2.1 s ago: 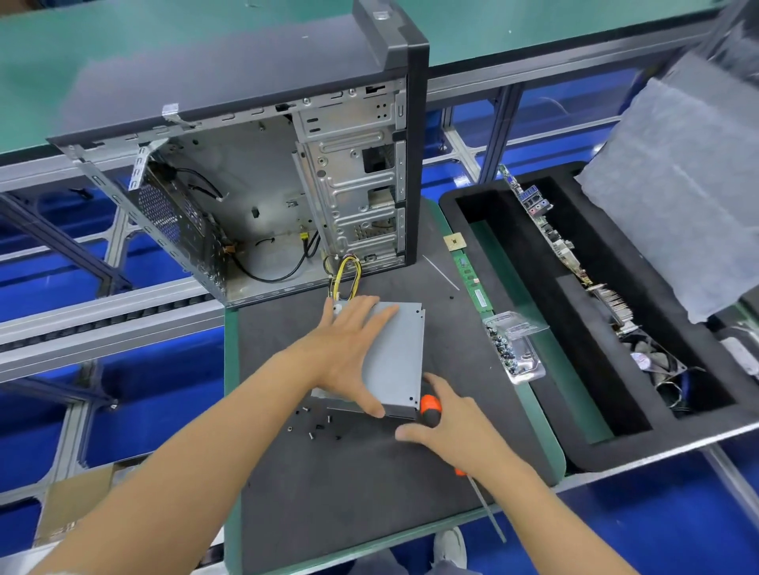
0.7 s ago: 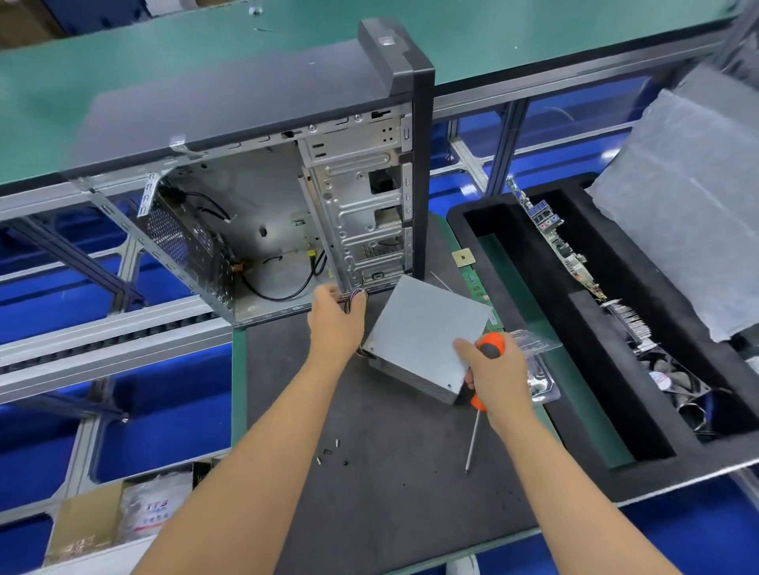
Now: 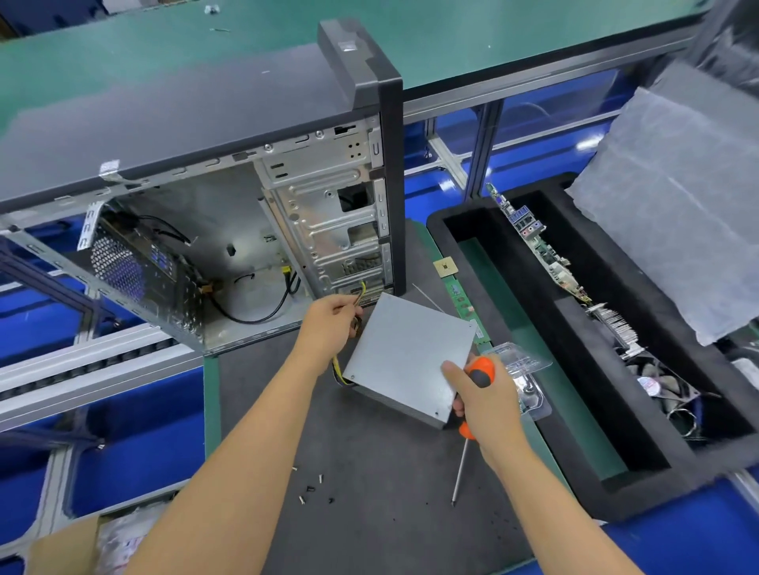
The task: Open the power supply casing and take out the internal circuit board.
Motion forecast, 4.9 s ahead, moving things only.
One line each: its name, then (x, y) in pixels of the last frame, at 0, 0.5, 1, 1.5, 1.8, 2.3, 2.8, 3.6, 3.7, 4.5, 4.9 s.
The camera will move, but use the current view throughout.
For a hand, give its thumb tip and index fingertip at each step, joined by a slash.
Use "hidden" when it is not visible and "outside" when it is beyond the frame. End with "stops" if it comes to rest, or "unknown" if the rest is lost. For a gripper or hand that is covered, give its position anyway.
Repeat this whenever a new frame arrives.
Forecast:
grey metal power supply cover: (410, 356) (410, 355) (393, 359) (384, 357) (393, 353) (392, 323) (371, 292) (222, 385) (225, 393) (248, 386) (241, 390)
power supply base with circuit board and wires: (397, 403) (398, 403) (393, 411) (390, 408) (402, 404) (394, 378) (384, 354) (384, 354) (384, 354) (384, 354) (382, 347)
orange and black screwdriver: (468, 427) (467, 428) (465, 404) (466, 431) (473, 418) (473, 417) (466, 453) (466, 465) (466, 465) (457, 460) (465, 463)
left hand: (346, 305)/(357, 298) (350, 324)/(351, 331) (297, 372)/(299, 375) (383, 401)/(333, 305) (381, 415)/(385, 309) (381, 384)/(380, 290) (368, 356)/(370, 269) (221, 415)/(227, 395) (225, 418)/(230, 407) (211, 381)/(194, 380) (389, 399)/(384, 366)
right hand: (445, 361)/(467, 375) (445, 363)/(463, 373) (429, 352)/(448, 353) (415, 429)/(443, 412) (430, 397)/(451, 390) (438, 364)/(455, 358) (447, 379)/(463, 387) (443, 397)/(457, 402) (443, 398)/(456, 402) (437, 401)/(443, 402) (445, 394)/(446, 396)

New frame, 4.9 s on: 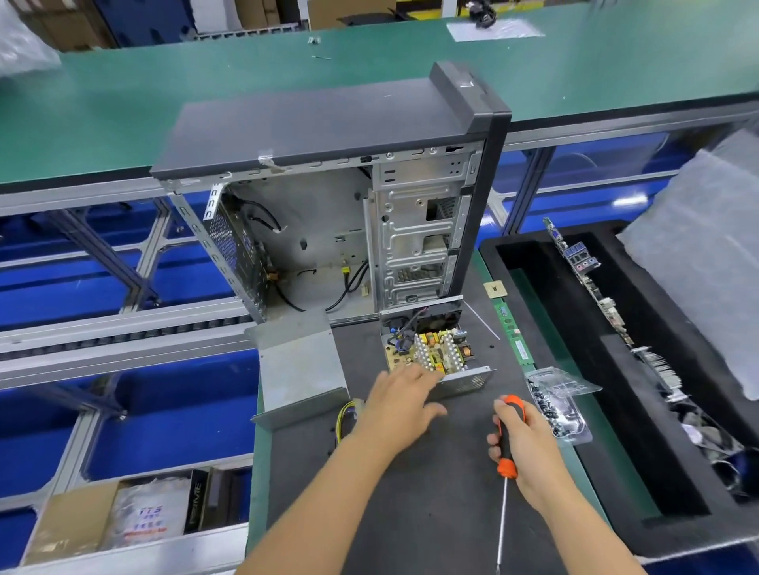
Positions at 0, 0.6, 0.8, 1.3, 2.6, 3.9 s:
power supply base with circuit board and wires: (435, 351) (458, 410) (460, 418) (451, 419) (426, 398) (418, 404)
orange and black screwdriver: (508, 471) (553, 448) (504, 378) (503, 396) (545, 502) (482, 399)
small black cooling fan: (436, 321) (472, 375) (473, 382) (478, 394) hidden hidden
left hand: (441, 398)/(438, 367) (424, 445)/(452, 441) (407, 449)/(449, 446) (396, 409)/(382, 417) (458, 448)/(452, 416) (432, 450)/(425, 424)
right hand: (494, 402)/(493, 405) (495, 388)/(509, 384) (495, 387)/(504, 363) (493, 397)/(513, 400) (525, 444)/(533, 440) (464, 423)/(469, 424)

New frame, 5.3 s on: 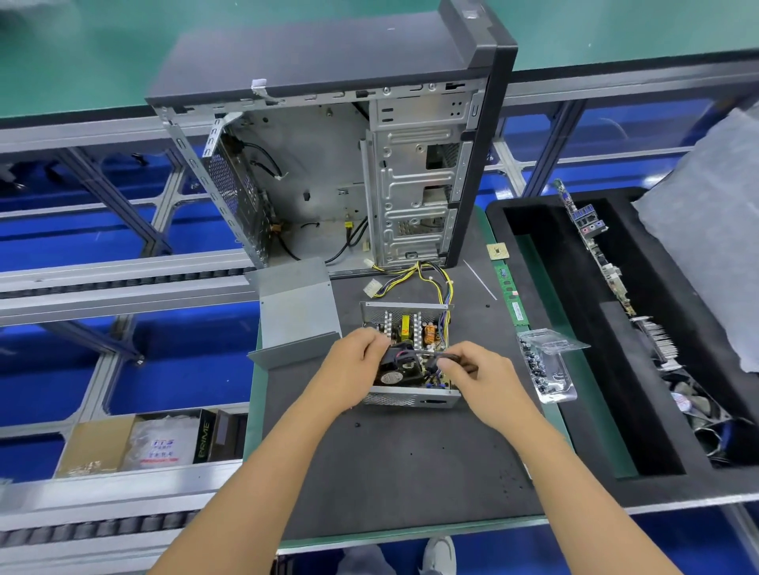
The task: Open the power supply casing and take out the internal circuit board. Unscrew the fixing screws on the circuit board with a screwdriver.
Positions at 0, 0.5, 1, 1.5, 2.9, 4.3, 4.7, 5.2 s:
power supply base with circuit board and wires: (407, 353) (407, 353) (407, 353) (407, 353) (403, 347) (402, 337) stops
orange and black screwdriver: hidden hidden (472, 355) (479, 371) (494, 405) (514, 424) stops
small black cooling fan: (397, 368) (372, 335) (300, 305) (321, 318) (309, 318) stops
left hand: (382, 335)/(376, 359) (375, 329)/(367, 320) (291, 285)/(286, 285) (313, 286)/(303, 276) (429, 391)/(429, 369) (439, 372)/(455, 362) stops
right hand: (440, 361)/(438, 362) (406, 335)/(407, 310) (480, 354)/(486, 342) (468, 378)/(486, 374) (506, 381)/(541, 356) (546, 431)/(566, 441) stops

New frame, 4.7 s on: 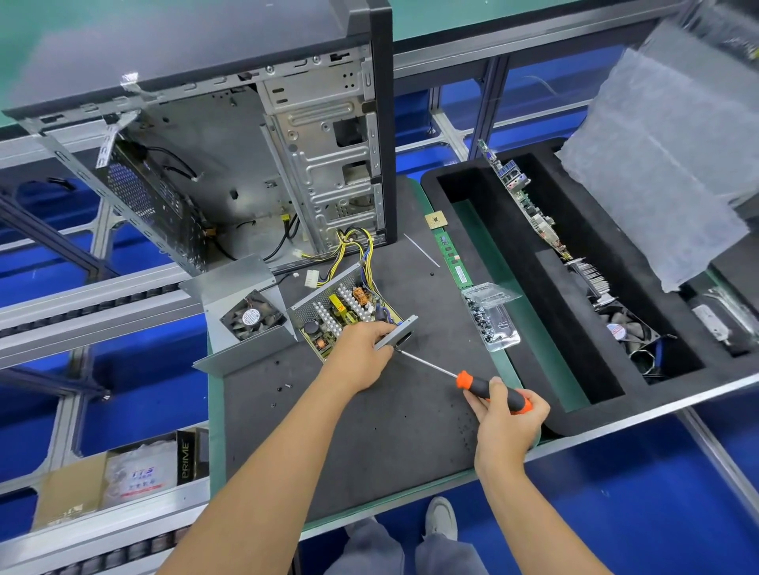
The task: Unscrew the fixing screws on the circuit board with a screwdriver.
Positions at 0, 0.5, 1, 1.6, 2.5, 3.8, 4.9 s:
orange and black screwdriver: (466, 381) (466, 380) (456, 396) (452, 403) stops
right hand: (496, 380)/(515, 387) (496, 380)/(514, 388) (506, 393)/(474, 428) (478, 409)/(461, 421) (482, 413)/(474, 416) (481, 412)/(466, 415) (494, 402)/(467, 421)

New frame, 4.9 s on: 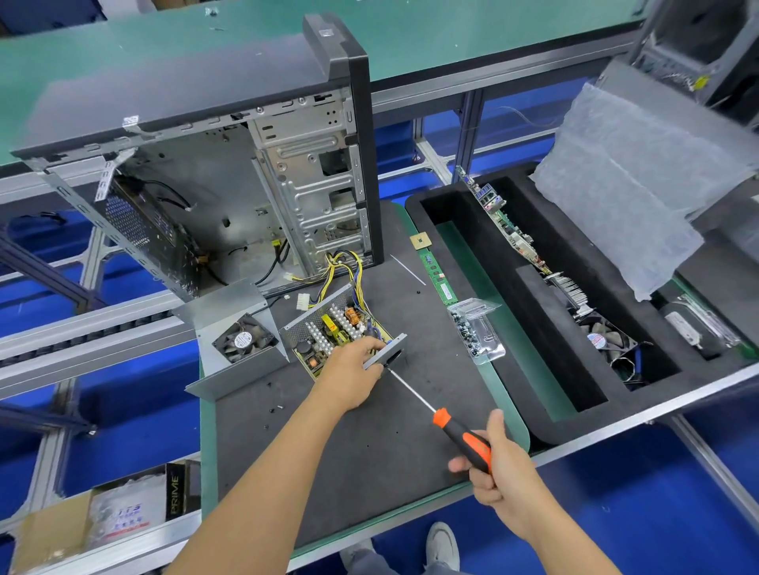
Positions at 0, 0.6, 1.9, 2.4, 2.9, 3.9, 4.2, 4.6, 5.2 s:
power supply base with circuit board and wires: (338, 337) (338, 337) (344, 344) (344, 344) (344, 344) (347, 373) stops
orange and black screwdriver: (442, 418) (445, 416) (449, 440) (455, 438) (464, 403) (466, 349) (437, 357) (434, 357) (432, 360)
left hand: (382, 364)/(386, 345) (382, 363)/(386, 344) (377, 400)/(389, 399) (363, 425)/(363, 408) (287, 397)/(279, 399) (365, 425)/(360, 416) (396, 414)/(383, 376) (392, 410)/(385, 385) (392, 411)/(385, 385)
right hand: (482, 413)/(457, 434) (485, 412)/(461, 432) (471, 442)/(461, 449) (479, 439)/(468, 450) (484, 412)/(474, 418) (482, 345)/(493, 327) (445, 343)/(452, 333) (437, 345)/(446, 337) (436, 348)/(444, 340)

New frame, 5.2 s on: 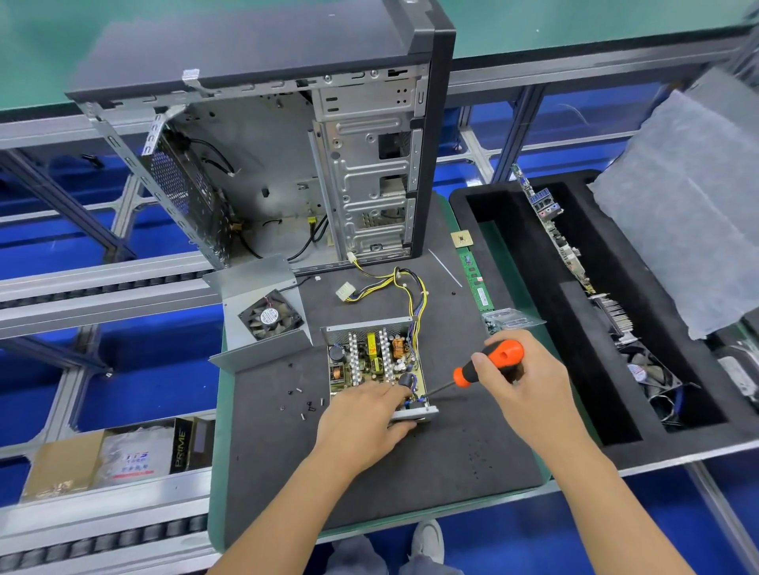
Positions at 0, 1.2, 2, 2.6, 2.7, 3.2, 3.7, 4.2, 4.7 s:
orange and black screwdriver: (470, 373) (460, 364) (454, 362) (449, 360) (444, 357) (437, 354) (436, 361) (439, 373) (440, 371)
left hand: (415, 416)/(410, 387) (429, 374)/(431, 385) (428, 372)/(429, 382) (416, 376)/(422, 390) (406, 366)/(425, 372) (371, 377)/(365, 347) (369, 378)/(366, 355) stops
right hand: (475, 362)/(487, 355) (453, 356)/(467, 342) (447, 351)/(460, 339) (424, 370)/(453, 342) (405, 362)/(454, 343) (408, 372)/(430, 347) (422, 382)/(428, 347) (415, 347)/(447, 322) (412, 342)/(446, 330)

